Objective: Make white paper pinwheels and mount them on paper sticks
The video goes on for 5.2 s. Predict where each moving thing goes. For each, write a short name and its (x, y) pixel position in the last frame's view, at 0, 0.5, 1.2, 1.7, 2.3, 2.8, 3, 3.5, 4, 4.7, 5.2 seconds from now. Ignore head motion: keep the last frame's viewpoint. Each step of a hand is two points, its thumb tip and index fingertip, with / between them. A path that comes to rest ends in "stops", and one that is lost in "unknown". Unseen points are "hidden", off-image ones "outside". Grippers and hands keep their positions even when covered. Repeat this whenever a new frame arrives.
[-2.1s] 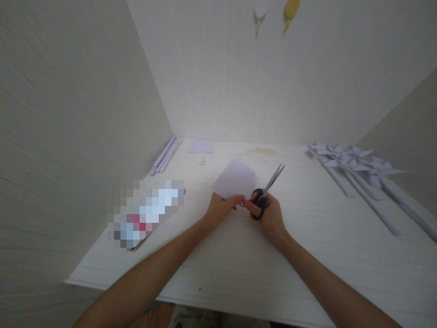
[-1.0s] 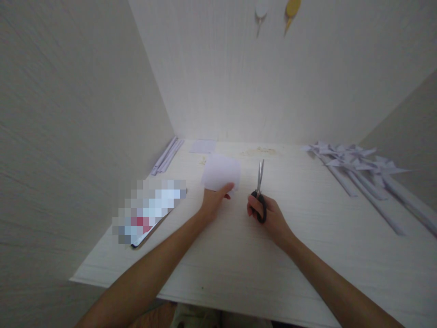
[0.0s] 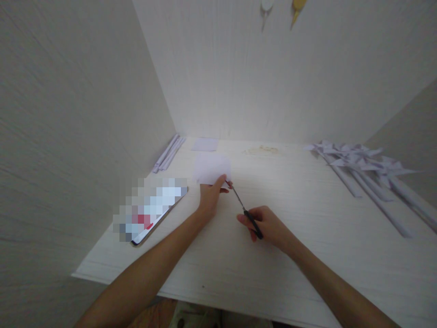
white paper square: (212, 169) (212, 169) (212, 169) (213, 169) (213, 168) (213, 169) (213, 168) (210, 167) (235, 177) (234, 179) (233, 180)
black-handled scissors: (245, 210) (245, 210) (245, 210) (245, 210) (245, 210) (245, 210) (244, 210) (247, 207) (272, 193) stops
left hand: (226, 175)/(227, 177) (226, 176)/(227, 178) (226, 176)/(227, 178) (226, 175)/(227, 178) (226, 176)/(227, 178) (226, 176)/(226, 177) (226, 175)/(227, 178) (225, 174)/(226, 177) (246, 191)/(244, 192) (247, 194)/(244, 200) (248, 194)/(244, 196)
right hand: (236, 216)/(252, 237) (236, 217)/(251, 236) (236, 218)/(251, 233) (235, 217)/(252, 234) (236, 217)/(251, 233) (236, 217)/(251, 234) (235, 218)/(251, 232) (237, 213)/(251, 231) (249, 200)/(256, 200) stops

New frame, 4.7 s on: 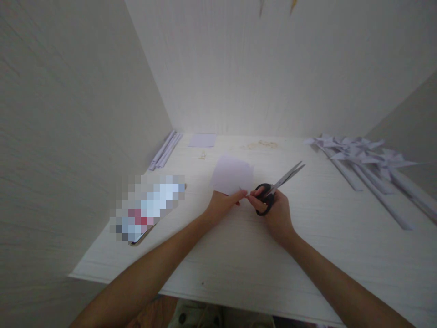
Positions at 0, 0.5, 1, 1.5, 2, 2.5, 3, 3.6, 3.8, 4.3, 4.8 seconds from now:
white paper square: (232, 175) (232, 176) (232, 176) (233, 175) (243, 179) (242, 180) (241, 180) (239, 179) (235, 176) (230, 175) (229, 176)
black-handled scissors: (274, 189) (274, 189) (273, 188) (279, 185) (278, 186) (275, 186) (274, 185) (270, 183) (268, 180) (250, 194) (250, 194)
left hand: (246, 190)/(243, 196) (246, 190)/(242, 192) (246, 190)/(243, 193) (247, 192)/(243, 195) (239, 183)/(238, 183) (239, 183)/(238, 181) (239, 183)/(238, 181) (236, 181)/(234, 179) (231, 177)/(231, 177) (230, 177)/(230, 175) (230, 177)/(229, 175)
right hand: (247, 195)/(256, 195) (247, 197)/(257, 195) (248, 197)/(257, 195) (255, 189)/(260, 193) (254, 191)/(263, 192) (252, 193)/(261, 194) (251, 194)/(260, 195) (250, 191)/(259, 195) (256, 187)/(263, 192) (252, 201)/(262, 201) (255, 202)/(263, 201)

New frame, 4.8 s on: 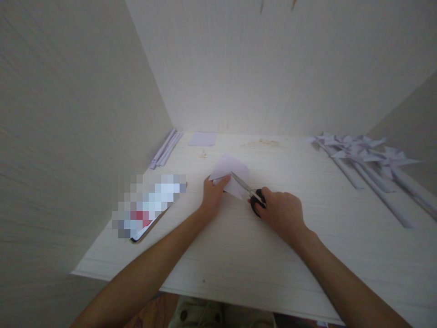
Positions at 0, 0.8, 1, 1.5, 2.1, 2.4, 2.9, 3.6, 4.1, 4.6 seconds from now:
black-handled scissors: (251, 192) (251, 193) (251, 193) (251, 193) (265, 175) (268, 164) (265, 156) (262, 157) (261, 157) (265, 157)
right hand: (255, 200)/(264, 200) (254, 200)/(263, 201) (253, 200)/(263, 202) (253, 200)/(262, 202) (265, 187)/(265, 190) (271, 173)/(271, 175) (271, 161)/(274, 159) (269, 161)/(269, 160) (271, 157)/(268, 158) (255, 183)/(250, 189)

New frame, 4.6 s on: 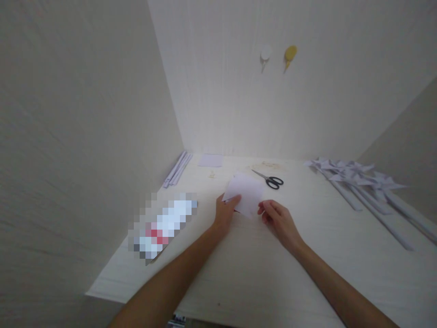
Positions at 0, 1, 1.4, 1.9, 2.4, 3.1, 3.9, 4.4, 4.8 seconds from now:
left hand: (241, 195)/(239, 194) (255, 205)/(252, 207) (252, 204)/(248, 203) (252, 203)/(249, 203) (252, 203)/(247, 203) (254, 205)/(250, 204) (245, 197)/(244, 198) (257, 206)/(251, 198) (253, 203)/(248, 196)
right hand: (263, 203)/(258, 208) (257, 210)/(257, 223) (255, 218)/(257, 221) (255, 219)/(257, 222) (256, 220)/(257, 221) (254, 218)/(259, 224) (257, 213)/(258, 216) (268, 204)/(273, 211) (252, 219)/(252, 219)

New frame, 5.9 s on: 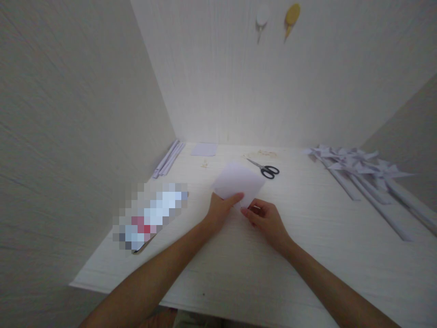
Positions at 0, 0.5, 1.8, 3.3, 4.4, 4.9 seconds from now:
left hand: (243, 193)/(240, 186) (244, 194)/(242, 187) (243, 196)/(241, 196) (243, 194)/(239, 191) (248, 199)/(243, 198) (238, 189)/(233, 194)
right hand: (242, 210)/(245, 214) (241, 211)/(243, 212) (261, 194)/(264, 200) (244, 209)/(245, 212) (241, 209)/(240, 210) (245, 205)/(248, 210)

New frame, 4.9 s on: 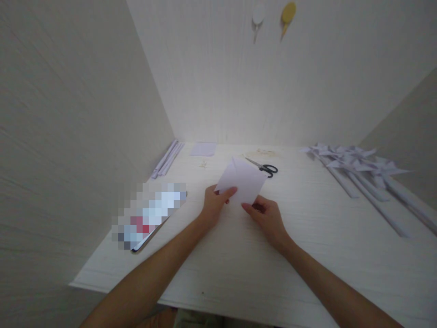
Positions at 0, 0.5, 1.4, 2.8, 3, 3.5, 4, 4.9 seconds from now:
left hand: (236, 188)/(231, 193) (240, 192)/(239, 191) (244, 195)/(240, 186) (239, 191)/(235, 183) (240, 192)/(236, 182) (243, 195)/(239, 186) stops
right hand: (243, 204)/(246, 208) (258, 192)/(261, 199) (248, 198)/(251, 213) (241, 210)/(244, 214) (241, 211)/(243, 213) (241, 209)/(244, 214) (241, 208)/(245, 213) (249, 206)/(244, 201)

